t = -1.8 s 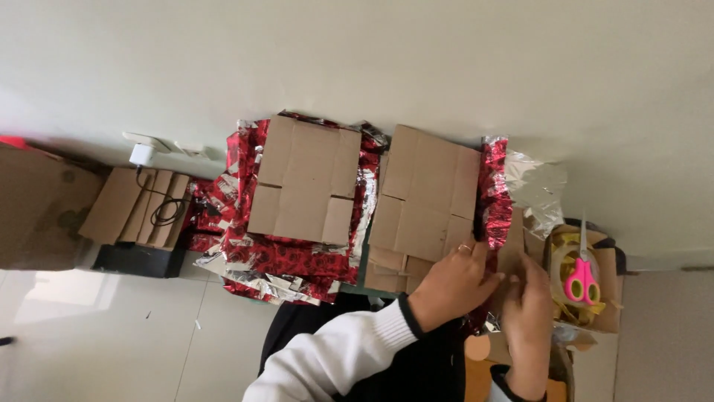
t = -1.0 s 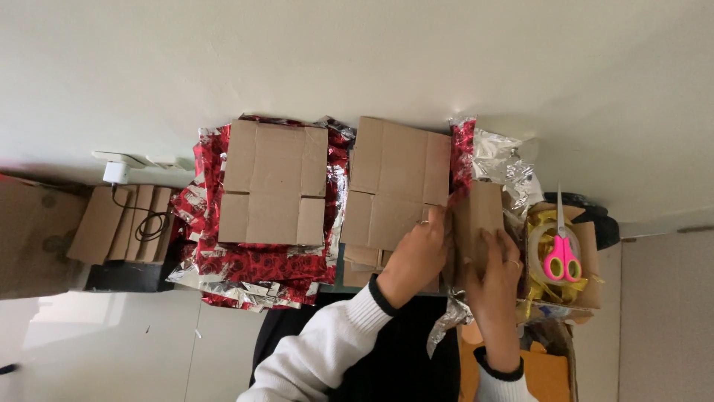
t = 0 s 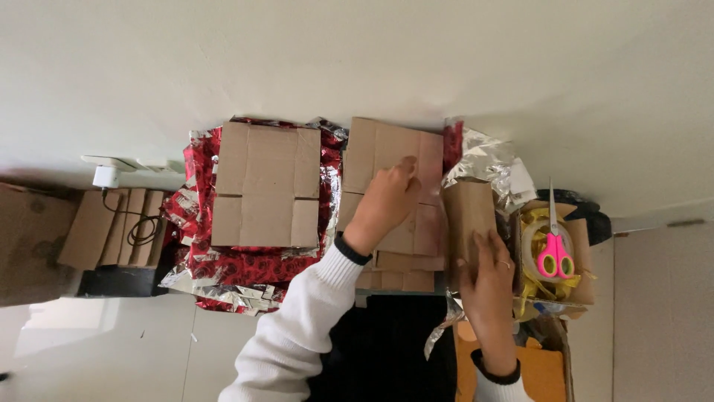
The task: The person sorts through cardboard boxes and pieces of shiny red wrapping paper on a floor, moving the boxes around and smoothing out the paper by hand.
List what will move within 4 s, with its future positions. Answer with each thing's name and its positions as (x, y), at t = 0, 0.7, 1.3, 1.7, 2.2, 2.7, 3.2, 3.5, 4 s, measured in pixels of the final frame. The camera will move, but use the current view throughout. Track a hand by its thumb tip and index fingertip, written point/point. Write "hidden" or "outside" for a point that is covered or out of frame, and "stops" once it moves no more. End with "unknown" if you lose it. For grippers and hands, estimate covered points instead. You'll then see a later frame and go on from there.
flattened greyish-brown cardboard bundle: (393, 192) (381, 202) (378, 204) (378, 206) (371, 209) (288, 209) (234, 213) (219, 213) (195, 197)
left hand: (405, 183)/(411, 184) (347, 244)/(324, 211) (350, 260)/(323, 215) (348, 257)/(326, 214) (357, 288)/(317, 217) (282, 292)/(241, 226) (242, 286)/(209, 217) (261, 288)/(233, 224) (362, 314)/(341, 235)
right hand: (462, 262)/(474, 234) (391, 277)/(418, 239) (383, 287)/(431, 235) (381, 289)/(429, 230) (384, 283)/(425, 229) (318, 286)/(352, 228) (284, 278)/(295, 223) (286, 279)/(300, 228) (375, 302)/(397, 234)

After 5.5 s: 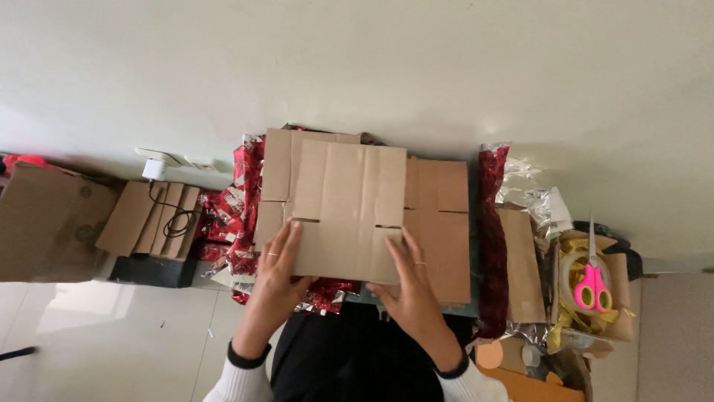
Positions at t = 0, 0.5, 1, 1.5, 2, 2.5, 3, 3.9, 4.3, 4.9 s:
flattened pale cardboard box: (347, 212) (312, 194) (320, 187) (321, 184) (320, 185) stops
flattened orange-brown cardboard box: (435, 229) (435, 229) (435, 229) (435, 229) (435, 229) (435, 229) (435, 229) (419, 223) (417, 224) (432, 222)
left hand: (311, 278)/(298, 223) (286, 263)/(272, 204) (285, 262)/(272, 188) (299, 265)/(262, 187) (271, 208)/(257, 180) (247, 222)/(254, 216) (285, 225)/(262, 185) (385, 292)/(376, 230) (398, 298)/(381, 234) (398, 308)/(384, 235)
right hand: (368, 285)/(386, 238) (332, 262)/(344, 214) (328, 265)/(347, 204) (333, 262)/(356, 204) (337, 261)/(359, 206) (335, 259)/(358, 207) (337, 261)/(339, 211) (405, 261)/(439, 218) (420, 270)/(458, 235) (435, 280)/(476, 243)

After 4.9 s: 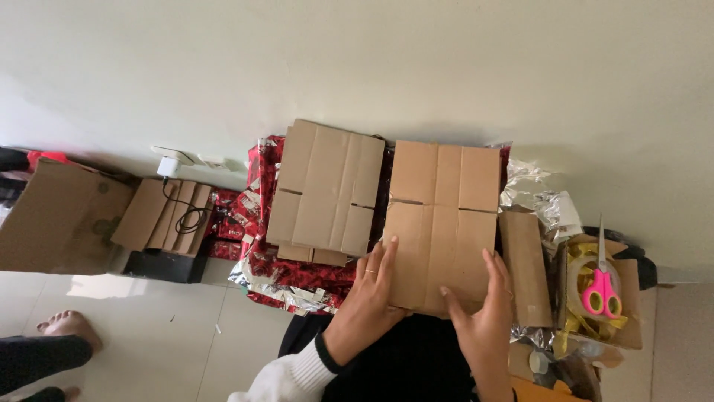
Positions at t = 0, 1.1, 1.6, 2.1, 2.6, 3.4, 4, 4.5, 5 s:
flattened orange-brown cardboard box: (442, 228) (331, 182) (323, 191) (317, 190) (317, 190) (303, 191) (303, 191) hidden hidden
flattened creased brown cardboard box: hidden (415, 226) (415, 226) (415, 226) (415, 226) (412, 227) (386, 198) (305, 180) (297, 164)
left hand: (406, 314)/(394, 239) (290, 262)/(281, 198) (294, 273)/(276, 206) (287, 267)/(269, 206) (291, 275)/(259, 199) (384, 304)/(384, 237) (353, 289)/(350, 227) (275, 258)/(269, 191) (329, 269)/(314, 216)
right hand: (445, 287)/(487, 250) (332, 254)/(356, 209) (326, 282)/(340, 211) (326, 266)/(346, 213) (339, 273)/(358, 207) (422, 275)/(452, 239) (406, 261)/(443, 223) (327, 251)/(355, 202) (369, 242)/(400, 205)

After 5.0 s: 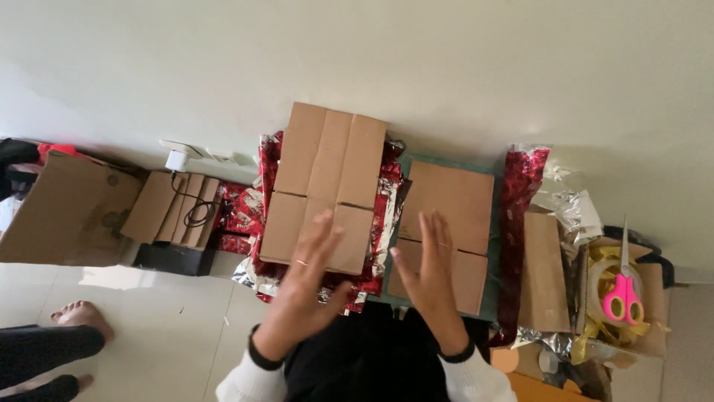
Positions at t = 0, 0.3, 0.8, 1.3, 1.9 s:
flattened smooth brown cardboard box: (444, 237) (442, 232) (452, 236) (381, 187) (331, 183)
left hand: (352, 280)/(340, 227) (419, 319)/(410, 253) (417, 310)/(409, 234) (345, 278)/(329, 205) (302, 267)/(286, 201)
right hand: (391, 250)/(423, 212) (435, 272)/(468, 238) (464, 272)/(490, 246) (401, 252)/(419, 221) (350, 237)/(362, 199)

